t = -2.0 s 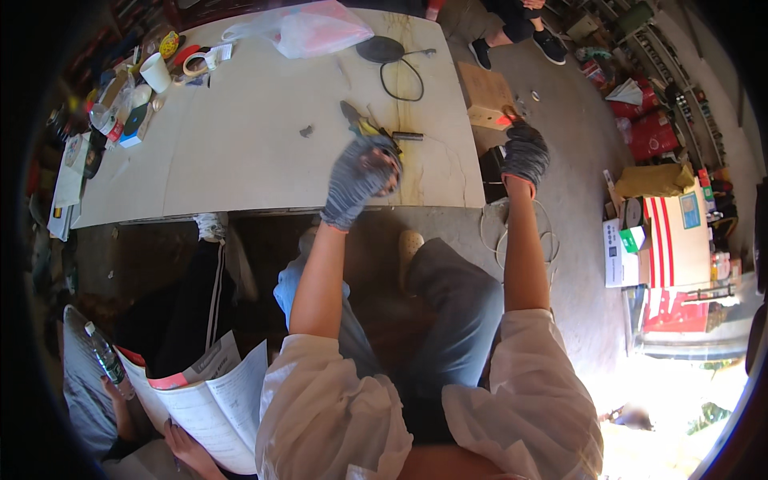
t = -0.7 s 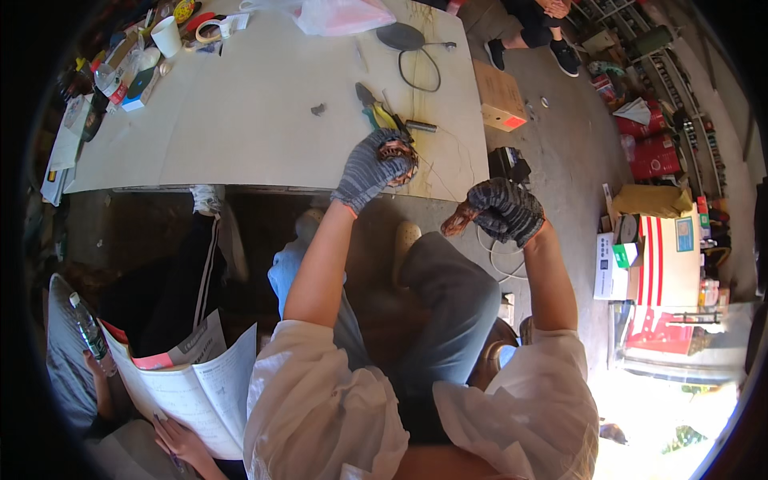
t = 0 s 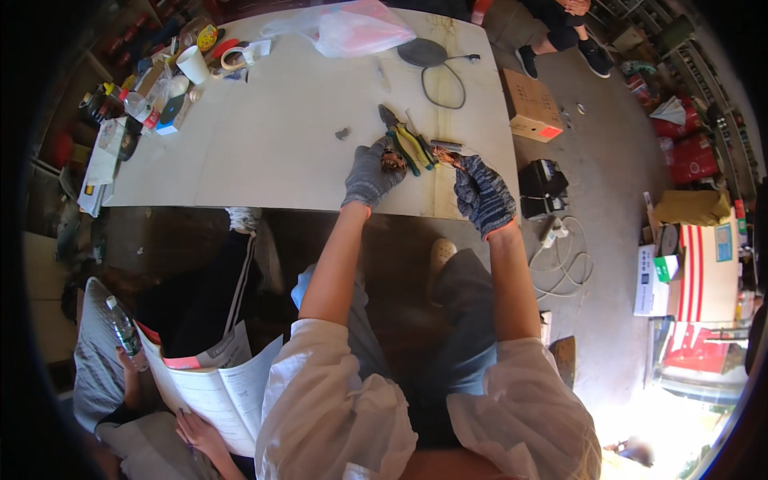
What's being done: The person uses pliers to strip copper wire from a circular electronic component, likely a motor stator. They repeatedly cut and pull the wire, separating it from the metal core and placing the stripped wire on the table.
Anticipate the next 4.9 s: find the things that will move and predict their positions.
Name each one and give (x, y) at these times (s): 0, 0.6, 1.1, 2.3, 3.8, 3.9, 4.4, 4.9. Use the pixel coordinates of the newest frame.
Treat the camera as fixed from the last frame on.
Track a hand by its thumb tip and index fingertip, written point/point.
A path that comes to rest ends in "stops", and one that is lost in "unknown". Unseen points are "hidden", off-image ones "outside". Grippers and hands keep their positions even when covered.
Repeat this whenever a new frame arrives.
bundle of stripped copper wire: (446, 156) (435, 143) (411, 158) (424, 157) (445, 141) (442, 141) (427, 145) (427, 151)
left hand: (396, 153)/(388, 140) (408, 148)/(403, 124) (386, 123)/(406, 137) (446, 168)/(445, 158) (401, 179)/(407, 143) (405, 174)/(406, 139) (421, 162)/(423, 138) (407, 156)/(409, 140)
right hand: (475, 156)/(465, 174) (460, 152)/(447, 166) (410, 213)/(404, 198) (452, 125)/(485, 123) (466, 155)/(461, 147) (465, 155)/(460, 147) (447, 164)/(448, 151) (455, 162)/(445, 154)

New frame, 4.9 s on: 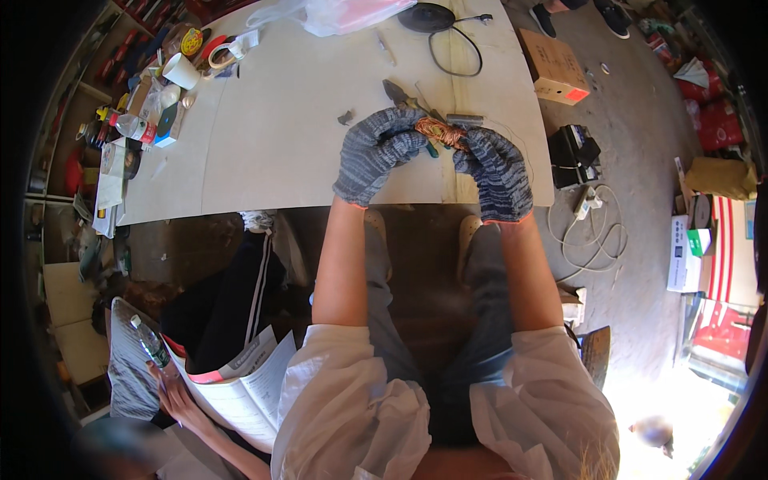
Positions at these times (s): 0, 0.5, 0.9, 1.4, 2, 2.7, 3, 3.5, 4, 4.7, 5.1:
round motor stator with copper windings: (410, 152) (411, 158) (411, 158) (414, 151) (417, 146) hidden hidden hidden (446, 142) (420, 133) (425, 144)
bundle of stripped copper wire: (439, 131) (441, 128) (443, 131) (451, 135) (454, 117) (437, 191) (459, 137) (484, 118) (489, 110) (495, 125) (451, 193)
left hand: (416, 139)/(417, 119) (420, 134)/(420, 105) (424, 135)/(428, 115) (436, 129)/(434, 117) (423, 178)/(425, 137) (418, 165)/(414, 129) (435, 155)/(421, 129) (480, 162)/(469, 149) (471, 170)/(461, 131) (451, 167)/(427, 106) (409, 122)/(432, 123)
right hand: (474, 141)/(461, 132) (470, 142)/(459, 134) (470, 141)/(459, 134) (461, 147)/(457, 125) (466, 137)/(464, 125) (451, 182)/(451, 181) (469, 141)/(468, 140) (479, 136)/(477, 108) (482, 116)/(474, 104) (514, 132)/(489, 132) (467, 190)/(455, 164)

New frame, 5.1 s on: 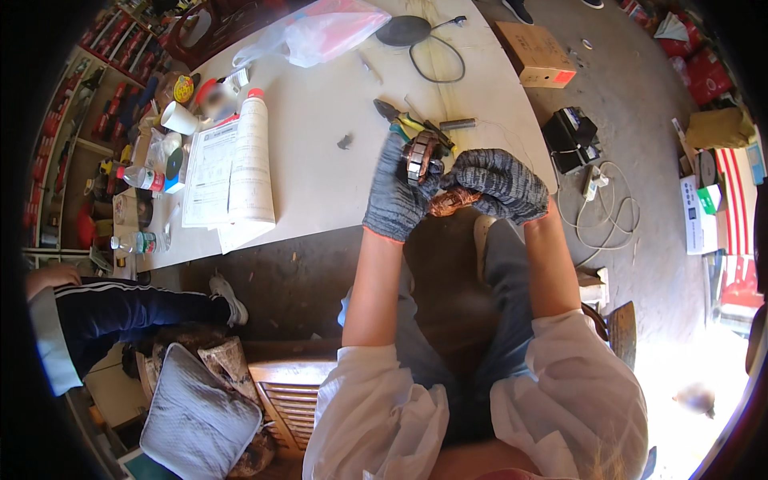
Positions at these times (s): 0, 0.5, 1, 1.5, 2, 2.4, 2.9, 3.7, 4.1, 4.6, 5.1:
round motor stator with copper windings: (420, 157) (408, 154) (423, 161) (431, 160) (409, 155) (398, 161) (413, 166) (409, 160) (412, 162) (421, 169) (395, 158)
bundle of stripped copper wire: (452, 200) (440, 143) (437, 141) (482, 109) (508, 102) (451, 198) (456, 137) (435, 139) (440, 140) (455, 130) (439, 217)
left hand: (402, 140)/(424, 136) (406, 143)/(398, 132) (404, 144)/(417, 139) (442, 165)/(425, 134) (412, 152)/(412, 135) (385, 147)/(391, 140) (409, 157)/(411, 143) (414, 154)/(399, 136) (411, 153)/(400, 142) (433, 175)/(424, 143) (387, 148)/(394, 135)
right hand: (467, 195)/(451, 172) (463, 145)/(469, 146) (443, 160)/(443, 145) (494, 117)/(496, 143) (513, 120)/(517, 136) (460, 187)/(464, 186) (453, 161)/(452, 142) (456, 146)/(454, 141) (457, 142)/(454, 150) (472, 134)/(466, 136) (452, 179)/(453, 179)

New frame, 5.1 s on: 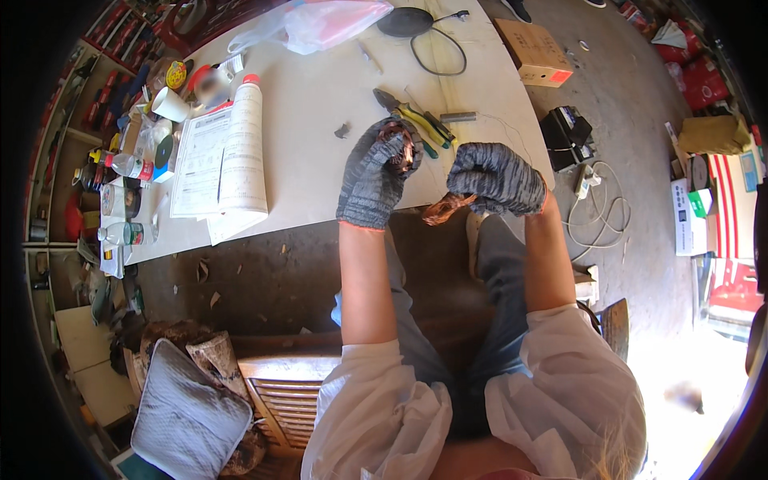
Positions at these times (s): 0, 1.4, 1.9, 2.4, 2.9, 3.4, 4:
round motor stator with copper windings: (402, 146) (448, 155) (431, 164) (395, 154) (411, 154) (412, 160) (420, 177)
bundle of stripped copper wire: (445, 208) (467, 178) (493, 146) (483, 224) (463, 120) (445, 187) (470, 247)
left hand: (395, 135)/(401, 123) (433, 147)/(442, 134) (437, 163)/(435, 136) (389, 140)/(402, 126) (403, 139)/(413, 130) (418, 152)/(410, 133) (431, 183)/(429, 147)
right hand: (461, 170)/(460, 170) (478, 170)/(474, 156) (488, 153)/(490, 126) (491, 187)/(480, 180) (471, 128)/(468, 126) (463, 170)/(455, 161) (478, 225)/(483, 221)

